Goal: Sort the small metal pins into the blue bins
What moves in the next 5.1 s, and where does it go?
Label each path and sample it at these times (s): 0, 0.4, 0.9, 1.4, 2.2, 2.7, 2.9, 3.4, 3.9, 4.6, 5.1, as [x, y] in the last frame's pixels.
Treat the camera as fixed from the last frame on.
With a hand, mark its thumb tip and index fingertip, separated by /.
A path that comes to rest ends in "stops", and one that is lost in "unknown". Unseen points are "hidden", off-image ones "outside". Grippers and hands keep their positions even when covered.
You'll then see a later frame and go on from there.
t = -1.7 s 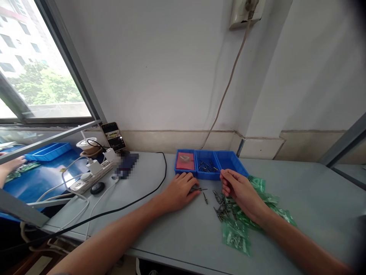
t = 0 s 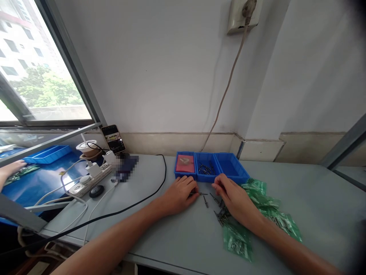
small metal pin: [212, 186] [215, 180] [214, 177] [218, 176] [222, 170] hidden hidden hidden hidden hidden hidden
small metal pin: hidden hidden hidden hidden hidden hidden hidden hidden [217, 181] [222, 175] [215, 178]
bunch of small metal pins: [194, 192] [194, 192] [194, 192] [194, 192] [194, 192] [194, 192] [194, 192] [199, 195] [200, 204] [199, 198] [198, 196]
left hand: [198, 194]/[196, 194] [197, 194]/[196, 194] [197, 194]/[196, 194] [197, 194]/[196, 194] [198, 195]/[196, 194] [198, 195]/[196, 194] [198, 195]/[196, 195] [207, 209]/[205, 194] [211, 215]/[210, 206] [203, 201]/[204, 198] [200, 197]/[201, 196]
right hand: [216, 183]/[218, 190] [218, 178]/[211, 177] [216, 176]/[217, 182] [218, 176]/[217, 178] [220, 172]/[224, 183] [215, 180]/[217, 180] [215, 194]/[219, 198] [216, 184]/[216, 187] [220, 181]/[219, 185] [218, 178]/[223, 184] [216, 180]/[224, 186]

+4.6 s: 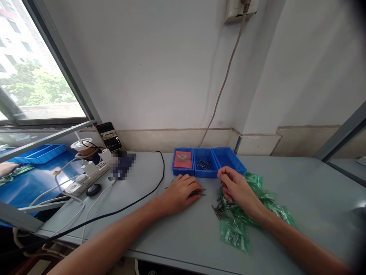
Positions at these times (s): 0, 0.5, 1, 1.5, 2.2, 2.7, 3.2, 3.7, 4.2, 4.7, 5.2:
small metal pin: [220, 170] [213, 173] [214, 172] [214, 171] [215, 170] [216, 171] [215, 169] [212, 172] [214, 170] [209, 176] [217, 171]
left hand: [201, 196]/[201, 193] [198, 192]/[198, 191] [198, 192]/[198, 192] [198, 193]/[200, 192] [199, 192]/[198, 192] [199, 192]/[195, 192] [199, 191]/[194, 192] [197, 188]/[199, 185] [198, 187]/[196, 188] [198, 190]/[197, 190] [198, 187]/[199, 188]
right hand: [215, 173]/[220, 179] [213, 175]/[221, 181] [213, 173]/[215, 171] [213, 172]/[216, 175] [215, 170]/[213, 177] [216, 169]/[213, 175] [215, 169]/[214, 175] [211, 175]/[215, 177] [215, 171]/[212, 179] [209, 177]/[213, 180] [216, 168]/[218, 178]

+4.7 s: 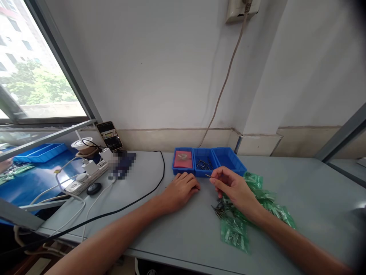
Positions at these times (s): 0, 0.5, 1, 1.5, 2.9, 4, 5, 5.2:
small metal pin: [209, 176] [217, 171] hidden hidden hidden hidden hidden hidden
small metal pin: hidden hidden hidden [204, 188] [211, 183] hidden [211, 170] [214, 169]
bunch of small metal pins: hidden hidden [195, 188] [193, 189] [187, 196] hidden [191, 189] [191, 189]
left hand: [198, 189]/[197, 190] [198, 187]/[199, 187] [199, 188]/[200, 187] [200, 190]/[201, 189] [195, 184]/[194, 186] [205, 206]/[199, 187] [199, 193]/[196, 191] [198, 192]/[195, 190]
right hand: [209, 177]/[214, 180] [216, 168]/[218, 178] [207, 185]/[207, 188] [207, 188]/[209, 194] [212, 177]/[213, 181] [213, 182]/[211, 187] [215, 170]/[213, 173] [217, 169]/[215, 179]

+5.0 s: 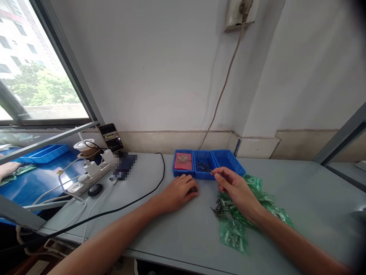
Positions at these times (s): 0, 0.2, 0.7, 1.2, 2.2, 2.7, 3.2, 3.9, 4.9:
small metal pin: hidden hidden hidden hidden hidden [200, 196] [208, 184] [213, 170] [211, 169]
right hand: [214, 172]/[212, 175] [216, 171]/[214, 181] [210, 176]/[214, 181] [214, 169]/[216, 179] [205, 196]/[207, 199] [205, 193]/[207, 201] [212, 181]/[217, 191] [217, 169]/[217, 180] [214, 172]/[217, 177]

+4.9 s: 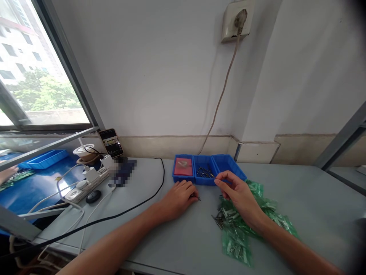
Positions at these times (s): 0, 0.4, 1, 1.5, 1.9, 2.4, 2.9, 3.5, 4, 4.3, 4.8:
small metal pin: hidden hidden hidden hidden hidden hidden hidden [202, 198] [207, 191] [213, 179] [217, 172]
right hand: [214, 178]/[218, 183] [219, 175]/[216, 178] [216, 177]/[217, 184] [218, 174]/[220, 185] [218, 174]/[223, 188] [215, 176]/[212, 177] [206, 198]/[206, 203] [205, 196]/[204, 203] [215, 190]/[217, 196] [218, 175]/[223, 190] [220, 173]/[222, 183]

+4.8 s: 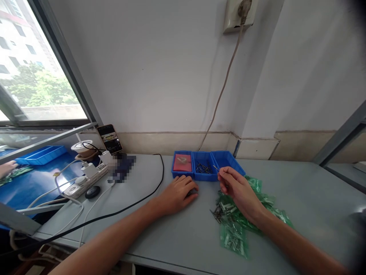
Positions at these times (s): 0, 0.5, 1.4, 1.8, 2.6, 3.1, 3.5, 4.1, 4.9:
right hand: [219, 169]/[221, 178] [220, 168]/[221, 180] [218, 169]/[219, 178] [219, 168]/[221, 181] [219, 168]/[222, 185] [213, 175]/[218, 180] [218, 169]/[224, 183] [210, 177]/[210, 181] [205, 194]/[206, 200]

